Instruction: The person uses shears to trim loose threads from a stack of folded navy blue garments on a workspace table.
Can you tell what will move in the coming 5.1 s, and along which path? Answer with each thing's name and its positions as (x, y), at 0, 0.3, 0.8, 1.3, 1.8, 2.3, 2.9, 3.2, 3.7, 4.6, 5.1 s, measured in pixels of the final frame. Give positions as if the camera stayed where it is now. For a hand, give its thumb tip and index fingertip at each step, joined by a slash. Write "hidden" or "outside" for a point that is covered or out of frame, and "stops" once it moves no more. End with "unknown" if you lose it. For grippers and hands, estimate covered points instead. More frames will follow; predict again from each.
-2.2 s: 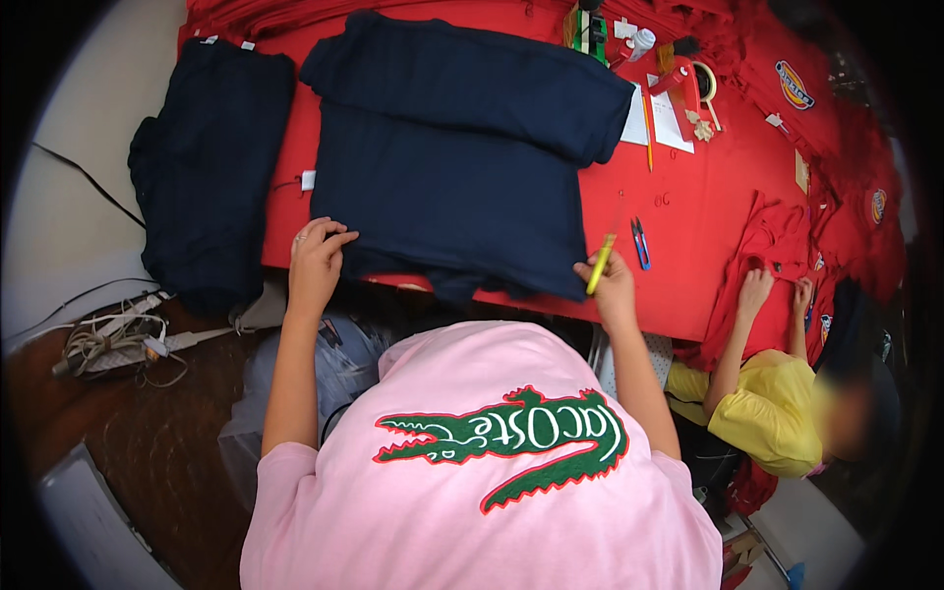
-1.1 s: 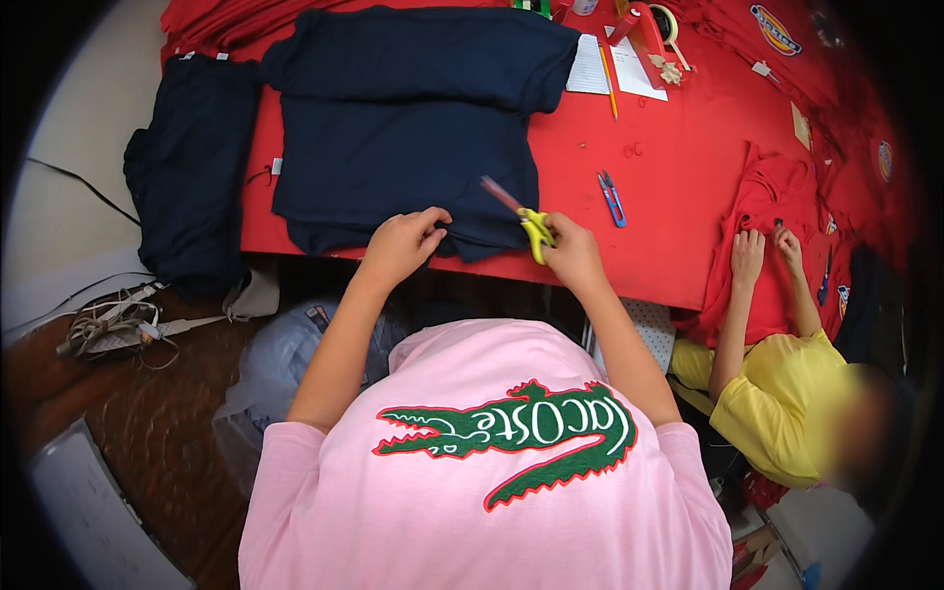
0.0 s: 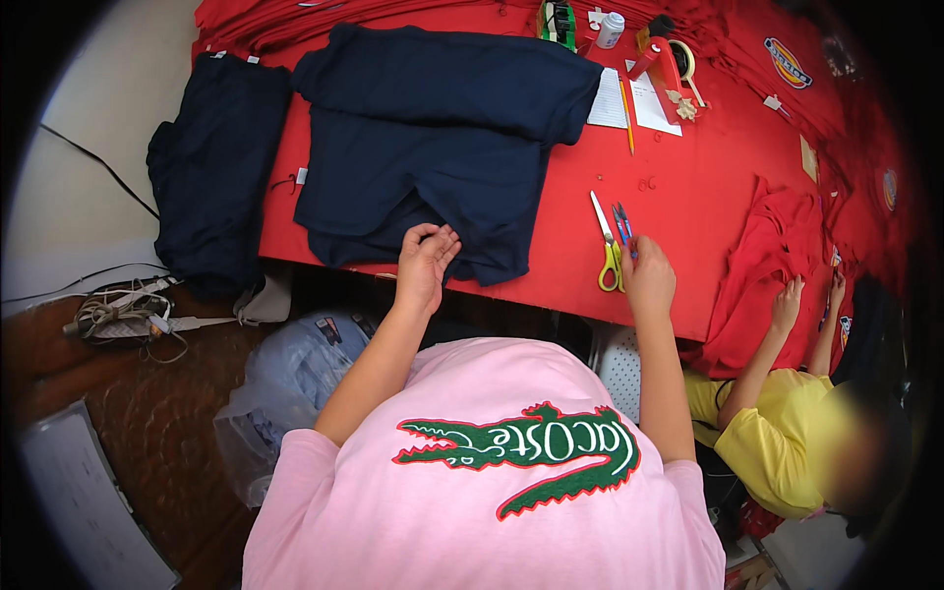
yellow-handled scissors: (608, 245) (608, 245) (608, 245) (608, 245) (608, 245) (608, 245) (608, 245) (608, 245) (608, 245) (538, 226) (483, 228)
blue thread snips: (624, 230) (625, 214) (530, 238) (527, 235) (524, 231) (567, 218) (539, 224) (548, 260) (636, 236) stops
navy blue garment: (423, 189) (422, 187) (422, 184) (420, 183) (417, 180) (415, 179) (417, 180) (416, 180) (424, 191) (415, 188) (409, 172)
left hand: (444, 232)/(439, 225) (471, 236)/(467, 218) (495, 234)/(478, 199) (503, 236)/(489, 201) (513, 240)/(500, 201) (504, 232)/(498, 198) (472, 217)/(477, 190) (467, 214)/(466, 186) (475, 287)/(480, 280) (468, 223)/(449, 198) (448, 218)/(420, 174)
right hand: (626, 247)/(636, 243) (625, 218)/(632, 212) (513, 242)/(517, 246) (515, 229)/(518, 248) (524, 232)/(528, 247) (543, 219)/(544, 215) (512, 221)/(501, 220) (525, 263)/(528, 251) (622, 281)/(636, 280) (549, 265)/(552, 258) (509, 263)/(522, 242)

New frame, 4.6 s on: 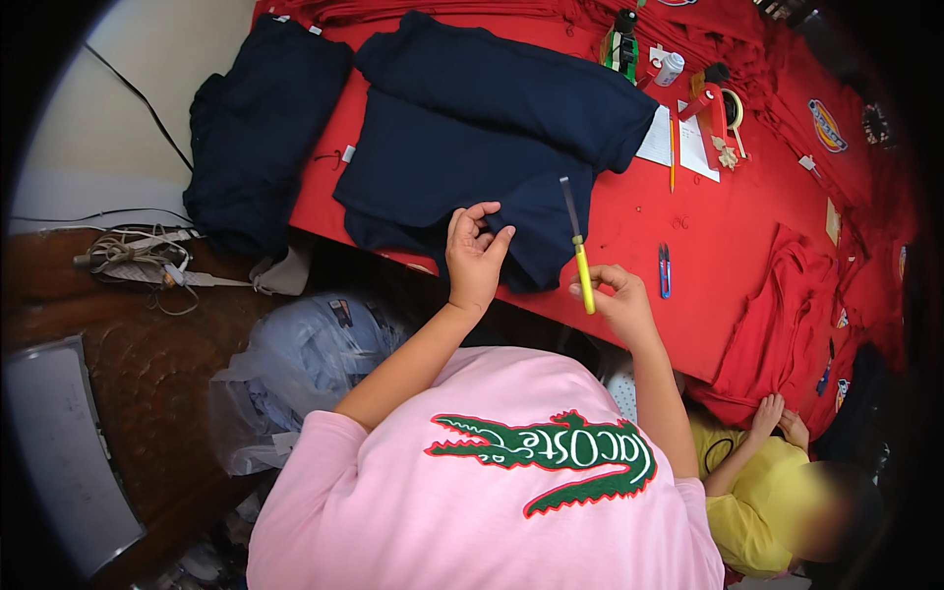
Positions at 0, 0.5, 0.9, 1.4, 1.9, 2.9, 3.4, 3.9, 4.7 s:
yellow-handled scissors: (578, 245) (526, 237) (526, 238) (516, 233) (514, 233) (491, 221) (482, 214) (477, 213) (460, 204)
navy blue garment: (466, 186) (465, 169) (466, 165) (461, 165) (459, 165) (451, 164) (451, 161) (449, 160) (443, 155)
left hand: (511, 230)/(497, 202) (495, 221)/(476, 174) (493, 221)/(471, 174) (490, 226)/(459, 173) (473, 216)/(450, 174) (462, 217)/(426, 172) (454, 209)/(418, 169) (435, 199)/(402, 170) (424, 195)/(392, 164)
right hand: (581, 284)/(585, 277) (544, 275)/(559, 257) (547, 277)/(556, 267) (538, 267)/(549, 253) (536, 269)/(548, 253) (520, 252)/(527, 238) (508, 245)/(520, 232) (507, 243)/(514, 233) (484, 235)/(497, 224)

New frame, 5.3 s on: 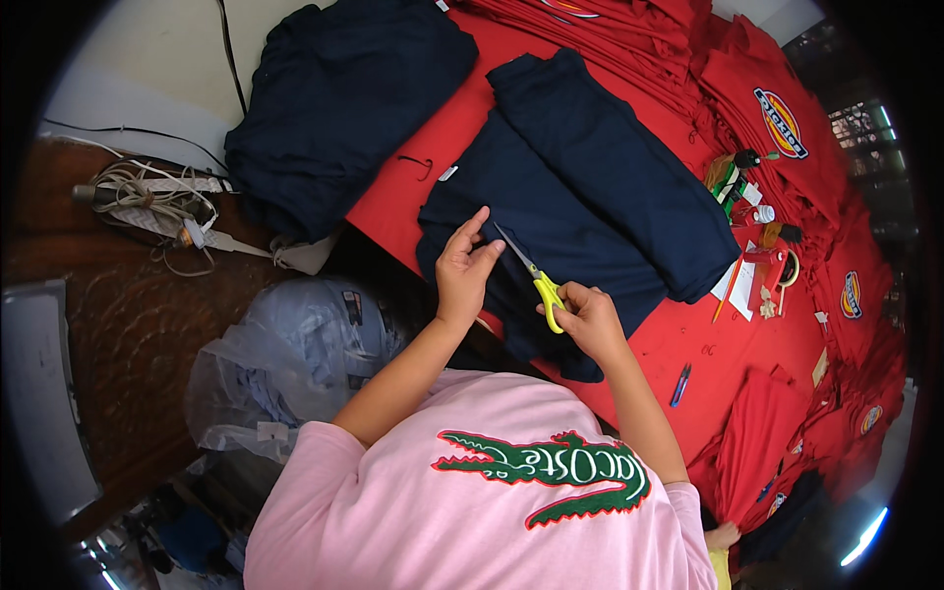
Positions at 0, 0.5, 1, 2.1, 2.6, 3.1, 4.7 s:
yellow-handled scissors: (537, 276) (523, 259) (519, 251) (503, 242) (495, 242) (486, 236) (658, 364)
navy blue garment: (543, 224) (540, 221) (542, 216) (545, 218) (535, 213) (534, 212) (541, 249)
left hand: (501, 252)/(477, 204) (500, 253)/(474, 195) (488, 231)/(465, 180) (469, 215)/(448, 166) (460, 220)/(439, 170) (461, 225)/(437, 172) (417, 218)/(413, 183)
right hand: (548, 309)/(561, 306) (536, 295)/(550, 285) (531, 289)/(542, 278) (512, 277)/(525, 275) (504, 279)/(519, 268) (493, 271)/(512, 259) (640, 376)/(650, 384)

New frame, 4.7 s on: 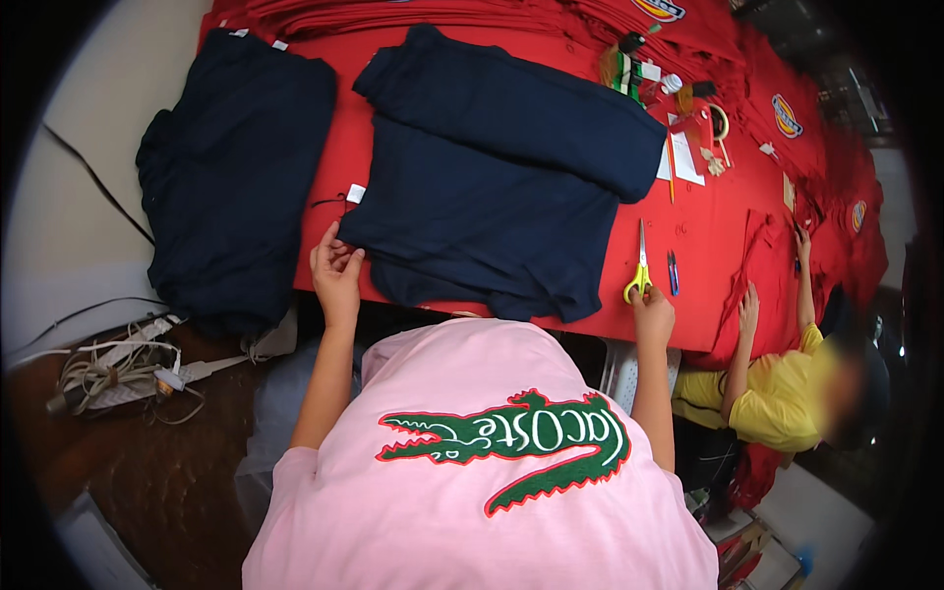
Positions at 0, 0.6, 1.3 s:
yellow-handled scissors: (642, 265) (638, 245) (637, 246)
left hand: (357, 251)/(336, 221) (341, 233)/(342, 218) (326, 252)/(330, 232)
right hand: (631, 284)/(643, 287) (608, 272)/(637, 272) (618, 309)/(619, 299)

